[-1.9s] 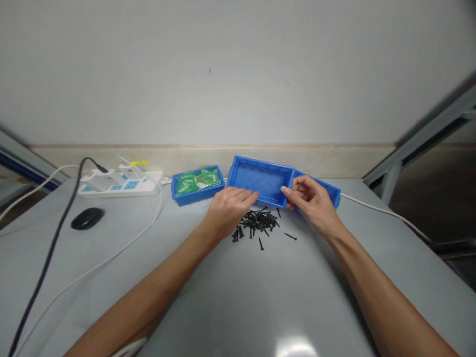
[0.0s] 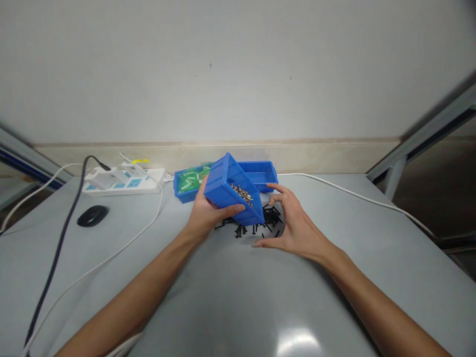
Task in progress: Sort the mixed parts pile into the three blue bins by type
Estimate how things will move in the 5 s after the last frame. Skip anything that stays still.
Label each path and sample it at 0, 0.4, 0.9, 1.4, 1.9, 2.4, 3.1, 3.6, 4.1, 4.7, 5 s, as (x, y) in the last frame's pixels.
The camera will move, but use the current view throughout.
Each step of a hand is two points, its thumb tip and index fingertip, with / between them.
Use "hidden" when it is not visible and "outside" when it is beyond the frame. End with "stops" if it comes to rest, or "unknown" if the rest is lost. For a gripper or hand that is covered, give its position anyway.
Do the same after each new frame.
blue plastic bin: (234, 189) (233, 190) (238, 190) (248, 187) (259, 184) (233, 174) (318, 192) (313, 195) stops
blue plastic bin: (191, 184) (191, 184) (191, 184) (191, 184) (191, 184) (191, 184) (191, 184) (191, 184) (185, 183) (199, 198) (214, 196)
bunch of brass-coloured screws: (242, 193) (248, 200) (252, 205) (255, 210) (259, 215) stops
bunch of green plastic packets: (191, 180) (191, 180) (191, 180) (191, 180) (191, 180) (191, 180) (191, 180) (191, 180) (184, 180) (203, 192) (219, 192)
left hand: (245, 207)/(221, 172) (246, 208)/(222, 170) (251, 210)/(225, 167) (258, 213)/(233, 162) (268, 212)/(248, 158) (247, 189)/(205, 144) (262, 215)/(262, 192) (223, 202)/(226, 203) (201, 205)/(205, 209) (223, 215)/(216, 190) (227, 217)/(210, 187)
right hand: (255, 248)/(265, 206) (249, 252)/(259, 199) (242, 238)/(254, 203) (243, 237)/(253, 198) (243, 236)/(251, 191) (246, 232)/(263, 198) (308, 209)/(308, 205) (270, 195)/(266, 187) (212, 189)/(211, 190) (236, 215)/(246, 199) (244, 240)/(271, 186)

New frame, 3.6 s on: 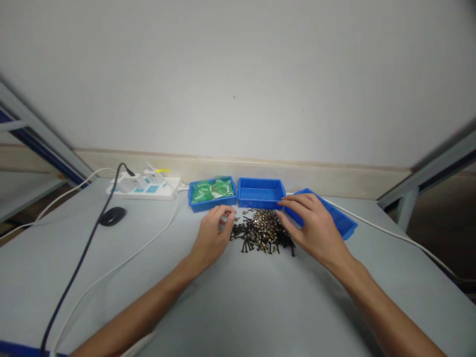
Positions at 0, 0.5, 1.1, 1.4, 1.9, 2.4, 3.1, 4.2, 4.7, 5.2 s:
blue plastic bin: (212, 193) (208, 194) (230, 210) (231, 209) (238, 207) (261, 209) (238, 197) (194, 190) (204, 187) (203, 185)
bunch of green plastic packets: (212, 189) (206, 191) (228, 205) (235, 206) (258, 215) (271, 226) stops
left hand: (234, 215)/(237, 216) (213, 215)/(216, 220) (235, 228)/(229, 203) (238, 230)/(223, 199) (250, 232)/(233, 189) (264, 236)/(252, 185) (245, 207)/(228, 175) (198, 193)/(168, 163) (204, 207)/(214, 195) (203, 206)/(215, 198)
right hand: (280, 213)/(277, 204) (224, 201)/(223, 201) (248, 229)/(258, 215) (251, 255)/(282, 204) (247, 242)/(280, 194) (249, 239)/(272, 197) (260, 230)/(268, 209) (214, 232)/(214, 210) unknown

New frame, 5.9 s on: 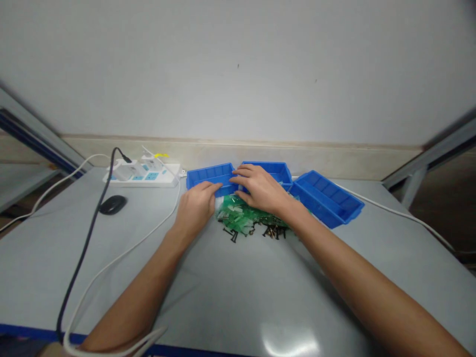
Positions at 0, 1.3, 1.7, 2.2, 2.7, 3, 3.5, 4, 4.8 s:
small green plastic packet: hidden hidden hidden hidden (279, 198) (272, 202) (235, 172) (220, 186) (220, 186)
left hand: (214, 194)/(223, 186) (264, 197)/(277, 191) (262, 173)/(269, 172) (280, 202)/(290, 202) (268, 208)/(262, 194) (268, 213)/(266, 205) (237, 183)/(231, 173) (243, 193)/(250, 187) (249, 199)/(260, 200)
right hand: (237, 191)/(230, 183) (317, 184)/(309, 180) (304, 212)/(302, 205) (312, 228)/(304, 216) (294, 199)/(308, 179) (281, 203)/(295, 194) (287, 195)/(296, 191) (282, 200)/(280, 184) (277, 197)/(278, 188)

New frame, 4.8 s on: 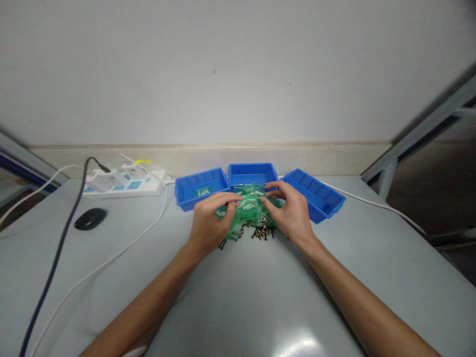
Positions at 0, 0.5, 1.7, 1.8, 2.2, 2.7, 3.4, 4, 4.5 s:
small green plastic packet: hidden hidden (247, 251) (245, 248) (242, 236) (249, 212) hidden hidden hidden
small green plastic packet: hidden hidden hidden hidden hidden hidden (276, 213) (290, 203) (263, 205)
left hand: (234, 202)/(245, 202) (239, 201)/(242, 196) (211, 196)/(220, 189) (213, 196)/(222, 188) (222, 200)/(229, 194) (239, 204)/(244, 201) (216, 193)/(220, 189) (233, 201)/(234, 187) (261, 220)/(252, 203)
right hand: (263, 198)/(264, 189) (270, 190)/(271, 177) (243, 278)/(241, 237) (242, 274)/(239, 239) (251, 246)/(242, 241) (265, 219)/(259, 211) (269, 212)/(270, 203) (290, 201)/(276, 191) (271, 200)/(275, 190)

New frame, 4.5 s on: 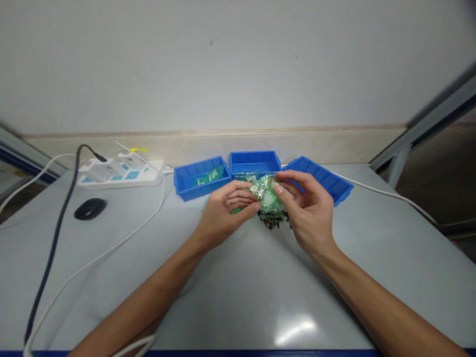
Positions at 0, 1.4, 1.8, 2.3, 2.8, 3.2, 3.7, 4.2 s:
small green plastic packet: hidden hidden hidden hidden (269, 188) (260, 187) (216, 176) hidden
left hand: (264, 208)/(254, 191) (226, 185)/(224, 177) (237, 192)/(237, 190) (240, 194)/(240, 193) (246, 197)/(250, 190) (259, 200)/(246, 181) (211, 181)/(217, 177) (226, 187)/(231, 179)
right hand: (275, 187)/(279, 176) (275, 206)/(266, 194) (278, 202)/(268, 191) (281, 198)/(271, 188) (290, 189)/(280, 176) (272, 192)/(277, 179) (270, 189)/(273, 177) (275, 185)/(275, 178)

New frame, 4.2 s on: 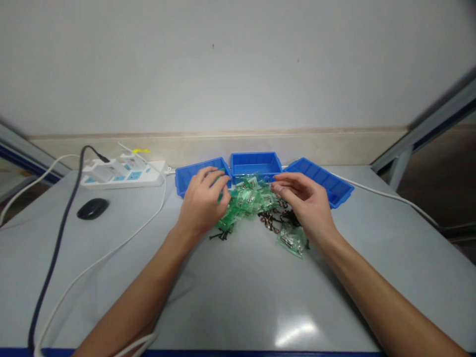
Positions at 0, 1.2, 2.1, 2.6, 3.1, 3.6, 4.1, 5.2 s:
small green plastic packet: (292, 241) (292, 241) (286, 222) (295, 217) (261, 189) (213, 173) hidden hidden
left hand: (226, 188)/(232, 181) (252, 206)/(257, 204) (251, 208)/(257, 205) (253, 208)/(259, 205) (256, 199)/(252, 186) (206, 183)/(216, 179) (224, 189)/(234, 185) (245, 193)/(246, 186)
right hand: (275, 186)/(276, 179) (276, 218)/(280, 215) (279, 235)/(280, 212) (287, 223)/(284, 213) (265, 200)/(272, 177) (277, 182)/(282, 180) (267, 191)/(264, 185) (275, 181)/(270, 171)

